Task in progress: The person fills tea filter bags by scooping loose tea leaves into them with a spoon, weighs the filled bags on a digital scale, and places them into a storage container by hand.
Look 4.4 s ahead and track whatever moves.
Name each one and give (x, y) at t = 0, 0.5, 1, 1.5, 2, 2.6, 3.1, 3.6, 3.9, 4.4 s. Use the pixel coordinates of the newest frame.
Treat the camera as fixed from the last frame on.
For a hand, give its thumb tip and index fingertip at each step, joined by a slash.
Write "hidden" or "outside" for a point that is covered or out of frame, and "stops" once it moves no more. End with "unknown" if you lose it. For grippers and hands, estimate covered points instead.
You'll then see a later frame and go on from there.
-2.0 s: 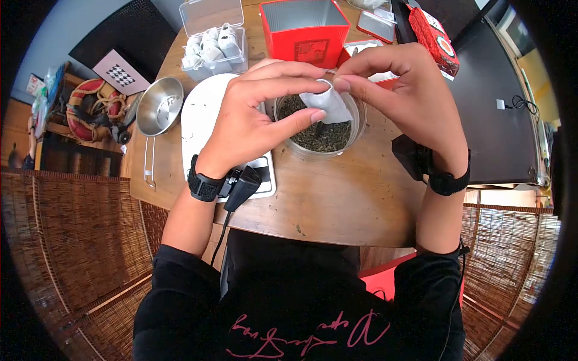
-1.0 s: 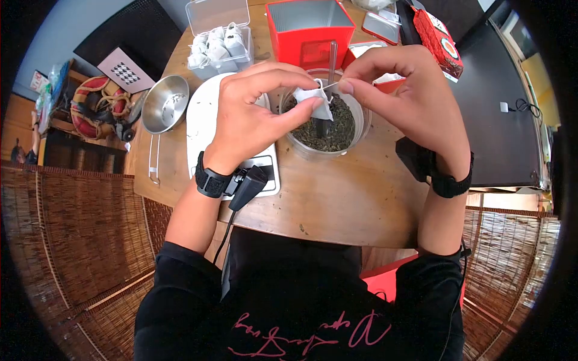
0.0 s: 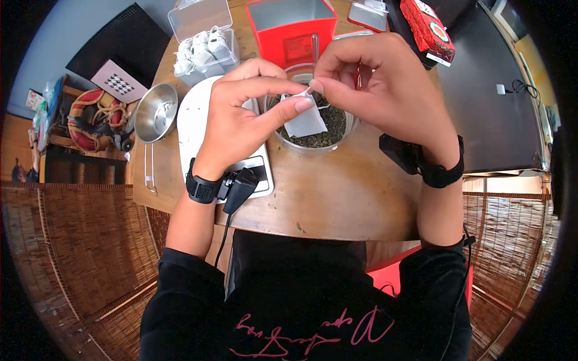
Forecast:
white drawstring tea filter bag: (304, 118) (307, 106) (319, 104) (310, 101) (309, 110) (315, 105) (311, 120) (307, 113) (305, 109) (308, 105)
left hand: (302, 106)/(301, 89) (301, 103)/(291, 91) (300, 101)/(295, 88) (297, 97)/(290, 79) (293, 92)/(292, 87) (296, 93)/(300, 76) (308, 116)/(305, 101) (310, 121)/(305, 102) (311, 116)/(306, 96) (308, 112)/(308, 93)
right hand: (324, 86)/(330, 83) (321, 90)/(326, 87) (316, 87)/(322, 86) (311, 88)/(316, 89) (314, 91)/(317, 92) (326, 86)/(330, 87) (318, 97)/(321, 100) (316, 102)/(324, 108) (323, 91)/(341, 102) (309, 111)/(332, 117)

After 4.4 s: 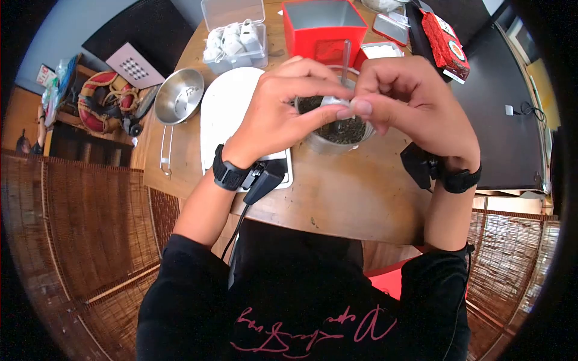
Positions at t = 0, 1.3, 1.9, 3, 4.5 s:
white drawstring tea filter bag: (335, 106) (236, 106) stops
left hand: (341, 112)/(343, 95) (223, 154)/(213, 139) (253, 198)/(244, 175) (259, 197)/(250, 175) (237, 134)/(225, 99)
right hand: (352, 110)/(369, 118) (386, 95)/(388, 82) (498, 299)/(468, 29) unknown

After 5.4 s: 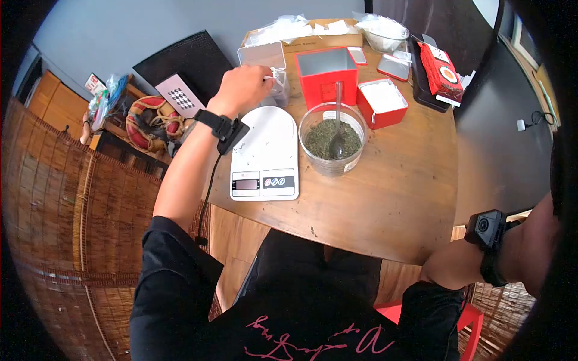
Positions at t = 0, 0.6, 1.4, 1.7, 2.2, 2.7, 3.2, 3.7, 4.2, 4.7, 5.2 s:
white drawstring tea filter bag: hidden hidden hidden (391, 89) (395, 93) (358, 89) (344, 105) (331, 108) (327, 113) (324, 102) (327, 107)
left hand: (270, 80)/(268, 76) (281, 82)/(272, 81) (328, 117)/(330, 111) (328, 117)/(329, 109) (330, 118)/(330, 114) (331, 118)/(329, 108) (335, 129)/(333, 123) (325, 117)/(324, 121) (322, 120)/(318, 122) (325, 114)/(311, 75) (319, 121)/(320, 91)

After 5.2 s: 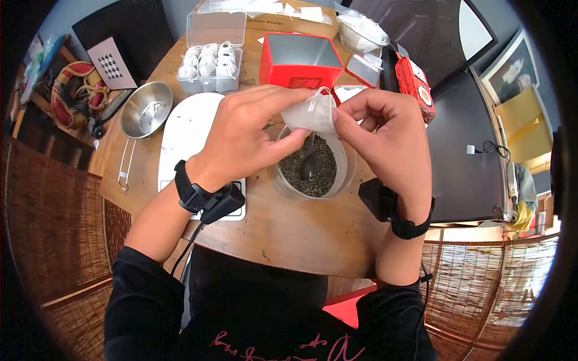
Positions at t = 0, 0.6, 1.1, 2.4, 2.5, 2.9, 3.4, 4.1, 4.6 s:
white drawstring tea filter bag: (311, 115) (314, 131) (317, 132) (308, 101) (307, 101) (304, 93) (312, 107) (315, 115) (316, 118)
metal spoon: (312, 146) (312, 146) (312, 146) (312, 146) (312, 146) (321, 120) (321, 133) (346, 123) (334, 139)
left hand: (293, 129)/(306, 91) (305, 142)/(324, 100) (306, 149)/(321, 104) (301, 121)/(302, 93) (303, 121)/(302, 92) (298, 114)/(297, 89) (304, 124)/(305, 99) (304, 133)/(308, 105) (304, 135)/(308, 108)
right hand: (337, 113)/(343, 117) (334, 135)/(330, 130) (335, 133)/(337, 145) (334, 126)/(352, 133) (334, 131)/(354, 137) (329, 108)/(337, 108) (330, 101)/(332, 84) (343, 121)/(348, 116) (340, 120)/(343, 121)

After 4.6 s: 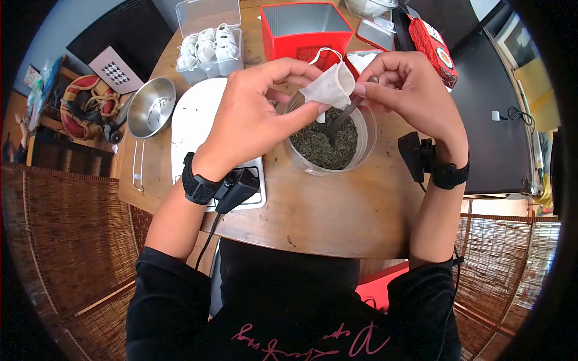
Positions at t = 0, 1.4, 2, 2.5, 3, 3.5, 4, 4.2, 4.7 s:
white drawstring tea filter bag: (330, 88) (332, 104) (314, 130) (312, 131) (312, 131) (309, 139) (317, 127) (323, 124) (332, 116)
metal spoon: (349, 110) (388, 100) (373, 101) (378, 98) (400, 101) (414, 104) (419, 104) (414, 105) (412, 105)
left hand: (318, 109)/(318, 78) (314, 119)/(321, 91) (305, 120)/(332, 102) (301, 106)/(316, 98) (291, 116)/(314, 103) (285, 128)/(311, 115) (298, 108)/(307, 109) (305, 113)/(311, 114) (313, 110)/(316, 104)
right hand: (356, 88)/(360, 89) (415, 58)/(406, 63) (395, 63)/(385, 66) (403, 60)/(396, 64) (424, 62)/(419, 68) (438, 67)/(429, 66) (440, 65)/(431, 63) (436, 65)/(429, 64) (435, 65)/(429, 65)

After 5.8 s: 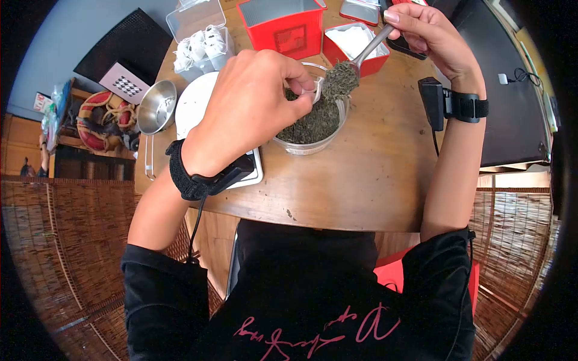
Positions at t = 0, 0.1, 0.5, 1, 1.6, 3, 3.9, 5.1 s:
white drawstring tea filter bag: (316, 90) (318, 88) (315, 93) (313, 97) (311, 101) (288, 88) (297, 93) (304, 105)
metal spoon: (364, 55) (362, 55) (355, 51) (349, 53) (340, 65) (327, 65) (329, 81) (337, 51)
left hand: (304, 91)/(301, 87) (305, 90)/(302, 86) (303, 91)/(299, 77) (301, 88)/(298, 77) (298, 84)/(297, 74) (279, 86)/(272, 78) (278, 91)/(274, 84) (288, 102)/(287, 94)
right hand: (393, 18)/(389, 26) (391, 20)/(386, 28) (382, 15)/(377, 22) (379, 17)/(377, 21) (365, 20)/(377, 27) (325, 43)/(336, 42) (340, 42)/(337, 45) (360, 19)/(366, 15)

